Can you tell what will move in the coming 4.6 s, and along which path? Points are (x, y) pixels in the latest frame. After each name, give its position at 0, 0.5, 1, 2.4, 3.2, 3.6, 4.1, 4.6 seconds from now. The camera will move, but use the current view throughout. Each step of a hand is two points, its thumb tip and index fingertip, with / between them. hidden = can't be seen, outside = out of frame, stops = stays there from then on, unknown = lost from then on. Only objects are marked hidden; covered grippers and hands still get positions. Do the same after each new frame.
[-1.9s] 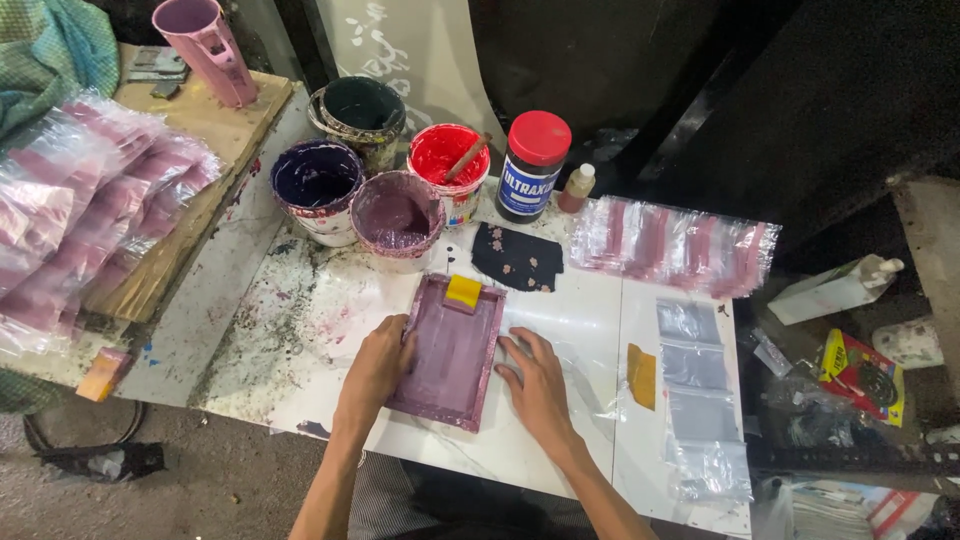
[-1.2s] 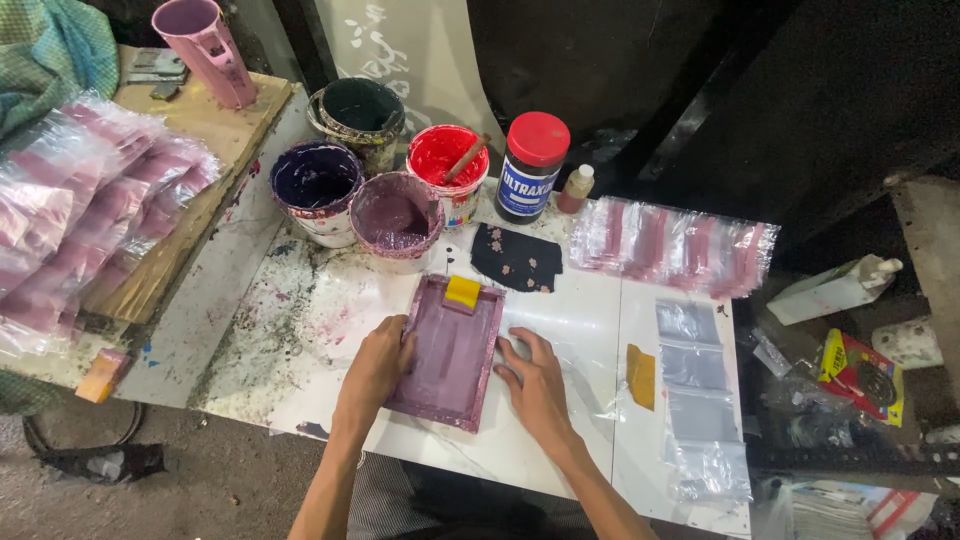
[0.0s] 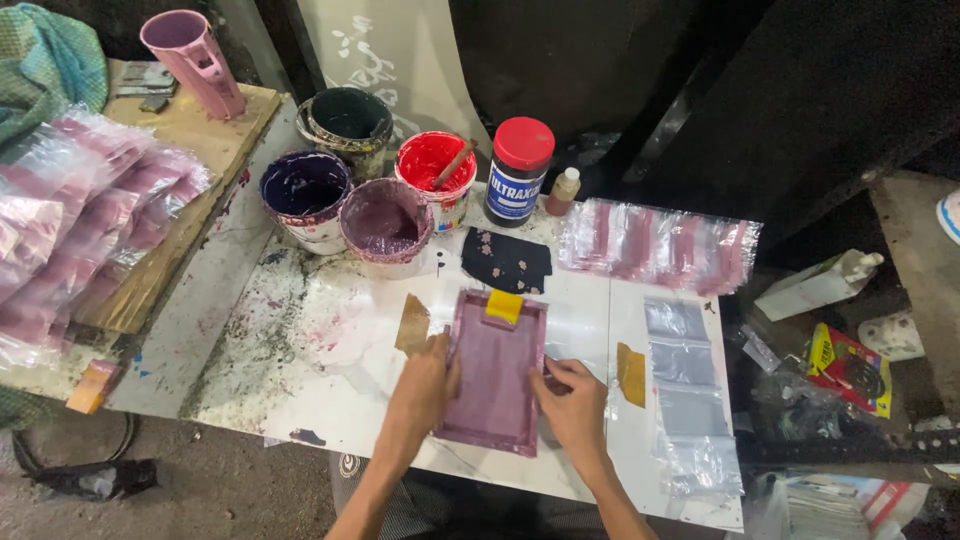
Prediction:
left hand: (456, 357)/(453, 352) (391, 355)/(427, 325) (388, 360)/(429, 330) (430, 347)/(448, 329) (434, 348)/(451, 330) (438, 348)/(453, 333) (444, 346)/(454, 328) (445, 344)/(455, 328)
right hand: (529, 373)/(539, 355) (537, 370)/(543, 359) (521, 363)/(532, 352) (524, 364)/(535, 353) (566, 351)/(558, 347) (551, 361)/(543, 350) (533, 372)/(537, 353) (540, 360)/(545, 346)

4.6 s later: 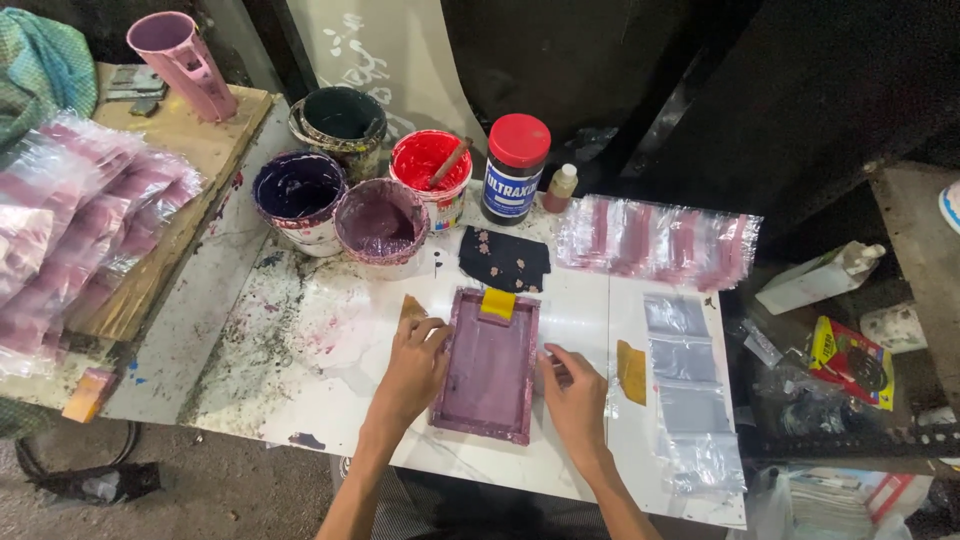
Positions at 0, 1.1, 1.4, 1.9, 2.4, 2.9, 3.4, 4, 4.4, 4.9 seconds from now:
small yellow squeegee: (498, 305) (485, 376) (492, 314) (485, 361) (495, 323) (481, 409) (483, 378) (499, 342) (495, 369) (482, 360)
left hand: (444, 345)/(454, 328) (447, 443)/(455, 337) (446, 442)/(454, 349) stops
right hand: (540, 360)/(545, 345) (493, 402)/(481, 375) (497, 317)/(488, 311) (493, 370)/(485, 364) (506, 331)/(495, 328) (509, 422)/(479, 404) (486, 394)/(480, 386) (507, 356)/(500, 349) (507, 389)/(490, 371) (489, 373)/(483, 373)

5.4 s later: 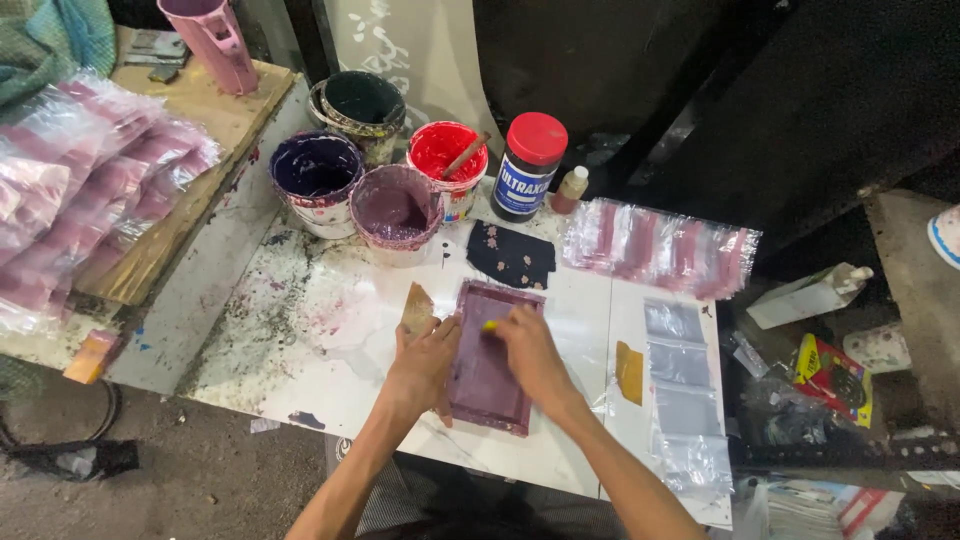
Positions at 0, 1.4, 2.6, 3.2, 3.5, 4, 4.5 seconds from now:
small yellow squeegee: (495, 326) (493, 336) (496, 370) (475, 382) (481, 400) (500, 318) (500, 309)
right hand: (499, 334)/(493, 343) (495, 349)/(489, 345) (514, 393)/(483, 376) (491, 394)/(479, 384) (495, 401)/(478, 401) (502, 322)/(497, 321) (504, 315)/(498, 314)

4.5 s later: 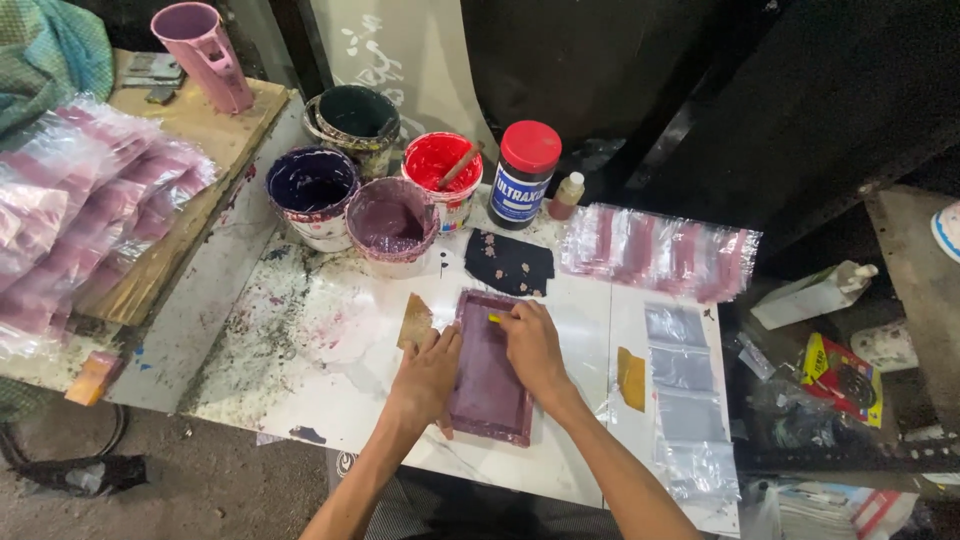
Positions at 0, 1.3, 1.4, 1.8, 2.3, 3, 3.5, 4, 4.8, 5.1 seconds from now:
small yellow squeegee: (499, 318) (498, 328) (498, 332) (487, 385) (501, 315) (507, 297) (527, 292) stops
left hand: (443, 436)/(460, 340) (440, 437)/(459, 340) (441, 438)/(460, 341) (443, 436)/(462, 342) (440, 432)/(462, 344) (448, 436)/(463, 341) (387, 363)/(433, 345) (398, 364)/(429, 359) (407, 359)/(426, 369) (409, 358)/(425, 372)
right hand: (503, 324)/(497, 323) (497, 331)/(493, 334) (498, 337)/(493, 337) (490, 396)/(483, 400) (511, 317)/(507, 309) (512, 296)/(505, 285) (531, 380)/(545, 357) (521, 387)/(538, 362) stops

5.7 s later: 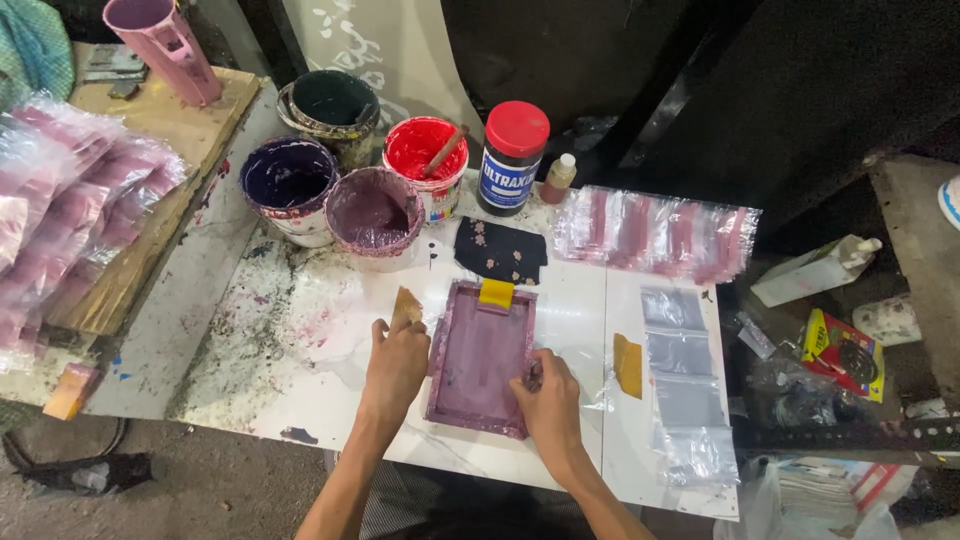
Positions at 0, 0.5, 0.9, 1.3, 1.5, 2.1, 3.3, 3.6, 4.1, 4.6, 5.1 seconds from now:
purple screen-printing frame: (482, 357) (482, 356) (510, 363) (534, 370) stops
right hand: (510, 378)/(526, 356) (513, 378)/(526, 357) (544, 383)/(556, 361) (571, 392)/(581, 369) (572, 392)/(581, 370) (569, 391)/(581, 368) (571, 387)/(582, 368) (570, 387)/(582, 365) (571, 386)/(581, 363) (570, 387)/(581, 362) (628, 365)/(617, 355)

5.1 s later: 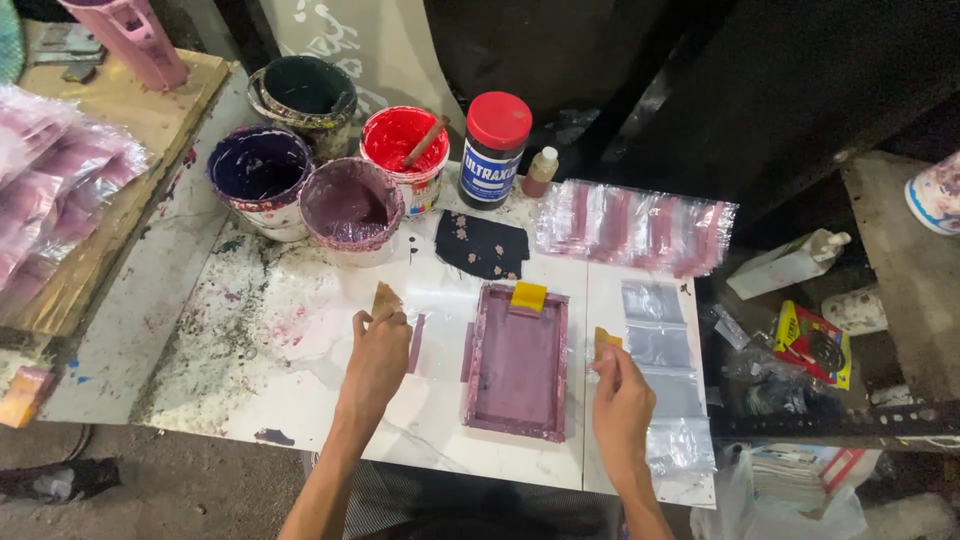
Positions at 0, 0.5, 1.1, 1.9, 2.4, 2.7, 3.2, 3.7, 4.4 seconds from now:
small yellow squeegee: (528, 295) (528, 295) (528, 295) (528, 298) (525, 311) (517, 363) (518, 310) (513, 393) (505, 307)
left hand: (378, 347)/(401, 362) (412, 354)/(453, 331) (485, 438)/(480, 343) (487, 441)/(478, 346) (482, 433)/(479, 346) (483, 432)/(481, 347) (478, 436)/(482, 357) (483, 431)/(481, 353) (486, 432)/(483, 354)
right hand: (610, 358)/(599, 348) (601, 352)/(598, 348) (564, 366)/(567, 350) (548, 310)/(542, 291) (530, 318)/(523, 309) (553, 384)/(514, 359) (526, 310)/(518, 313) (527, 403)/(508, 392) (513, 315)/(503, 310)

